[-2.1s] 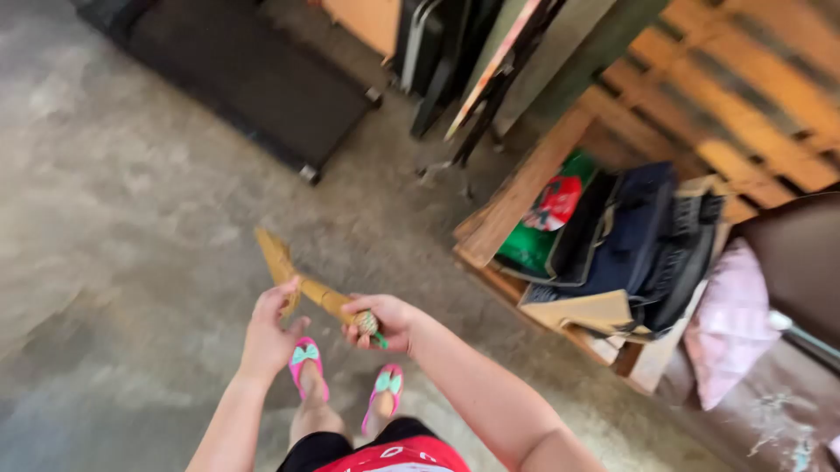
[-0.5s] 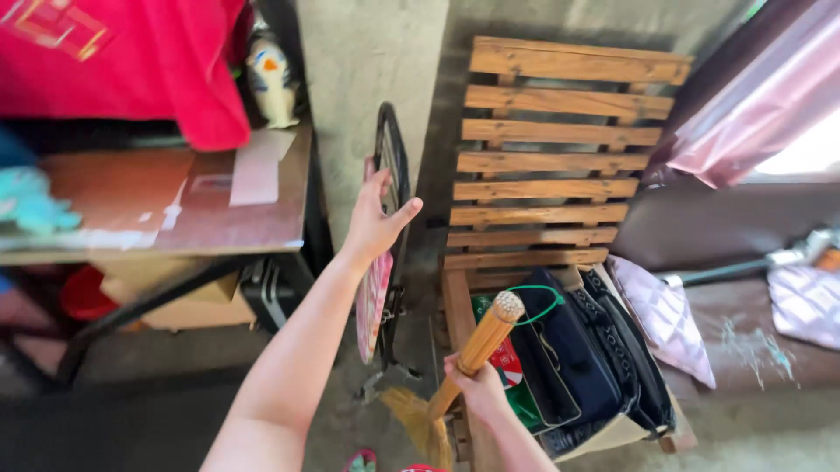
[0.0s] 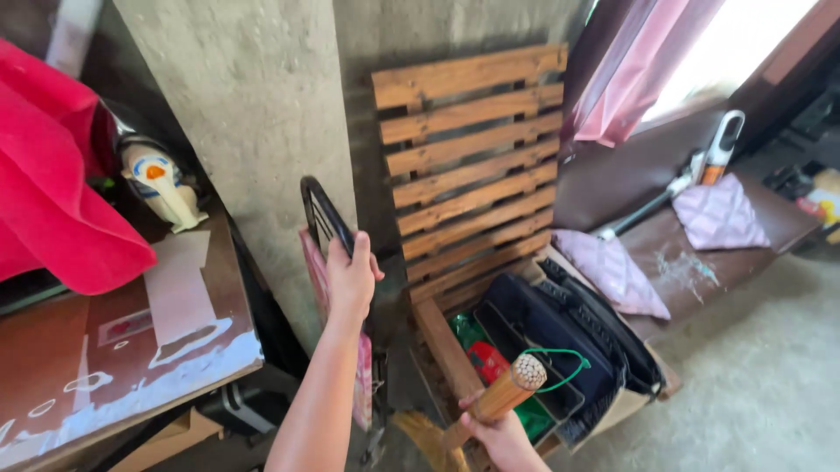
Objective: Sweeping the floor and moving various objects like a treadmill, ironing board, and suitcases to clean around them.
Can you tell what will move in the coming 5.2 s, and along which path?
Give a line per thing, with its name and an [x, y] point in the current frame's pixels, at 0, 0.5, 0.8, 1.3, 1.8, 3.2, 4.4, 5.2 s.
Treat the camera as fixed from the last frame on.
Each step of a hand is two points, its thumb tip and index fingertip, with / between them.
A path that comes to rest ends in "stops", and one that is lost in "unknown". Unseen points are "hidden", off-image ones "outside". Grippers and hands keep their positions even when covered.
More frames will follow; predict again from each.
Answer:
straw broom with green loop: [459, 430] [502, 380] [532, 468] outside outside outside outside [379, 334]
folded floral ironing board: [357, 334] [361, 384] [375, 451] outside outside outside outside outside
left hand: [363, 233]/[363, 237] [359, 286]/[357, 290] [425, 426]/[413, 429] unknown
right hand: [464, 416]/[468, 403] [469, 408]/[473, 398] [524, 436]/[523, 430] outside outside outside outside [365, 364]/[369, 363]

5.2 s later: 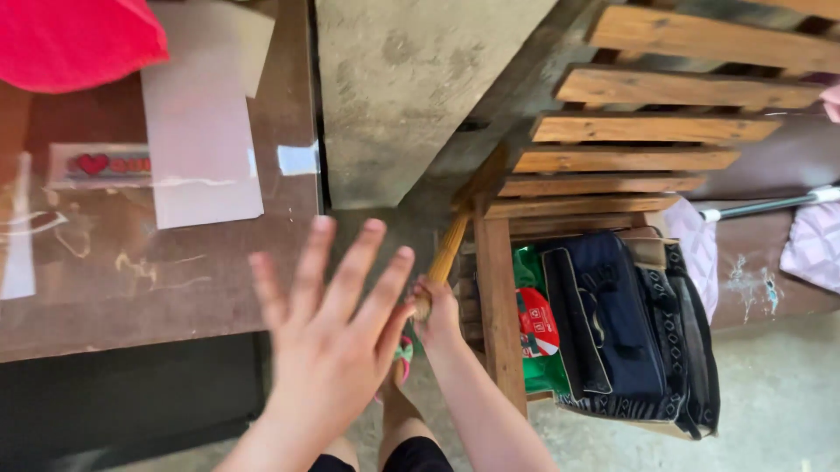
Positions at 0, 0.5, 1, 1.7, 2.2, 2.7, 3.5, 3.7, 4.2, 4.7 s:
straw broom with green loop: [449, 249] [473, 203] [419, 245] [406, 270] [407, 274] [407, 376] [389, 441] [360, 458] [305, 401] outside
right hand: [420, 277]/[424, 276] [431, 209]/[441, 209] [401, 302]/[419, 277] [411, 338]/[412, 332] [440, 365]/[430, 310] [470, 447]/[440, 400] outside/[424, 454] outside/[418, 466] outside/[339, 425] outside

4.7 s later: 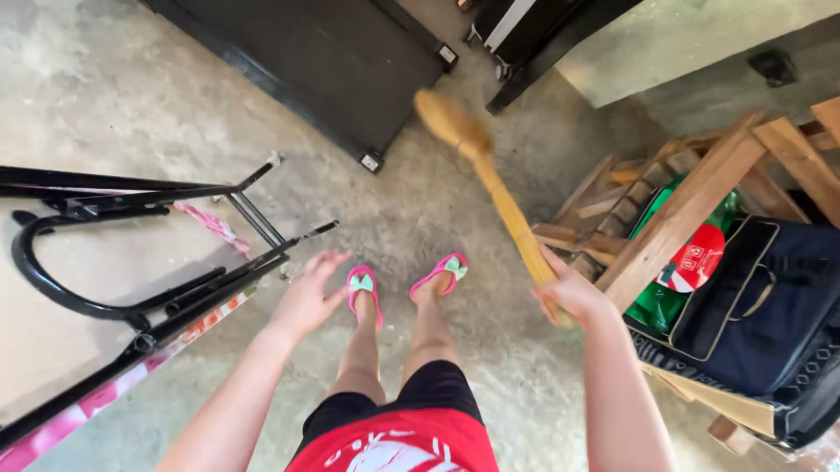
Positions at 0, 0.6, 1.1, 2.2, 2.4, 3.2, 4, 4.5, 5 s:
straw broom with green loop: [499, 194] [469, 258] [466, 270] [363, 410] [392, 427] outside outside outside outside
left hand: [351, 291]/[347, 254] [353, 295]/[349, 261] [364, 401]/[350, 368] outside outside outside outside outside outside
right hand: [533, 295]/[537, 244] [526, 351]/[528, 303] [450, 321]/[452, 315] outside/[394, 429] outside/[475, 447] outside outside outside outside

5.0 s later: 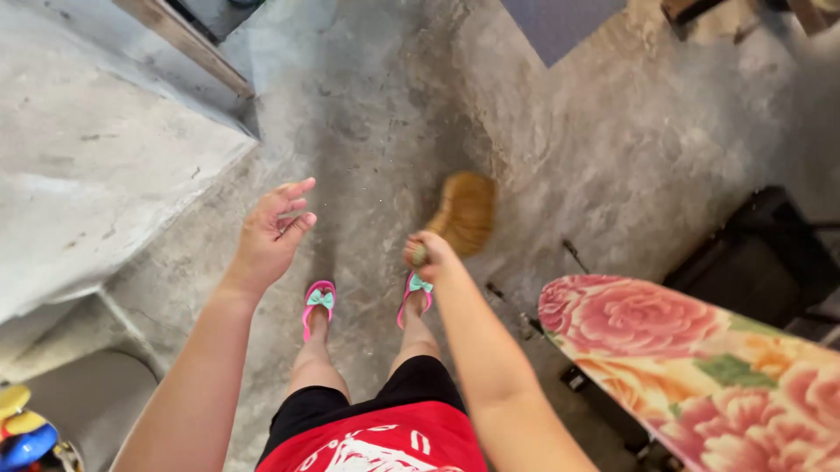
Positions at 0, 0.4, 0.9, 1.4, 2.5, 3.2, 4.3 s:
straw broom with green loop: [444, 229] [415, 187] [313, 265] [393, 164] [362, 91] [355, 7] [388, 36]
left hand: [313, 218]/[309, 182] [315, 218]/[304, 183] [269, 267]/[250, 237] [304, 254]/[285, 224] [234, 159]/[220, 125] [245, 3]/outside outside
right hand: [410, 234]/[422, 242] [419, 264]/[432, 232] [337, 289]/[349, 289] [452, 219]/[448, 182] [403, 155]/[403, 119] [384, 54]/[384, 49] [362, 26]/[366, 32]

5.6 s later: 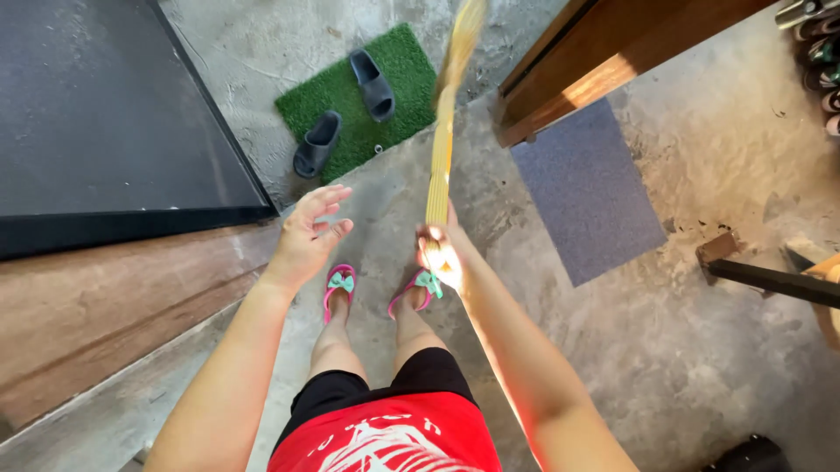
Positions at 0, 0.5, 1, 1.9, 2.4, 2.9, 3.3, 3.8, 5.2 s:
straw broom with green loop: [444, 138] [388, 234] [529, 192] [523, 272] [480, 283] [471, 64] [512, 139] [552, 455] outside
left hand: [351, 225]/[346, 192] [346, 231]/[341, 197] [432, 233]/[441, 203] [503, 144]/[532, 131] [474, 81]/[501, 74] [470, 15]/[502, 1] [468, 115]/[519, 102] [506, 445]/[536, 461] outside
right hand: [427, 229]/[442, 193] [402, 261]/[405, 264] [556, 321]/[555, 264] [475, 357]/[506, 344] [435, 258]/[437, 270] [424, 55]/[441, 69] [479, 189]/[484, 183] outside outside

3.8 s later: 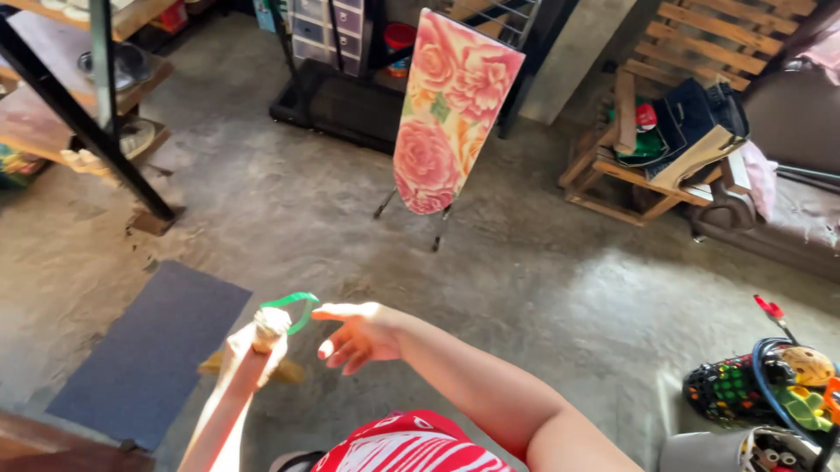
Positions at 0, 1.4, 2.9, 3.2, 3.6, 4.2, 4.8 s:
straw broom with green loop: [262, 347] [459, 75] [526, 17] [583, 21] [614, 14] outside outside
folded floral ironing board: [446, 111] [446, 111] [550, 78] [605, 71] [631, 48] [632, 10] [639, 1]
left hand: [284, 375]/[277, 351] [473, 63]/[465, 51] outside outside outside outside outside
right hand: [328, 309]/[312, 320] [512, 87]/[533, 74] [633, 35]/[619, 45] [686, 31]/[670, 41] [699, 19]/[685, 31] outside/[661, 6] outside/[662, 5]

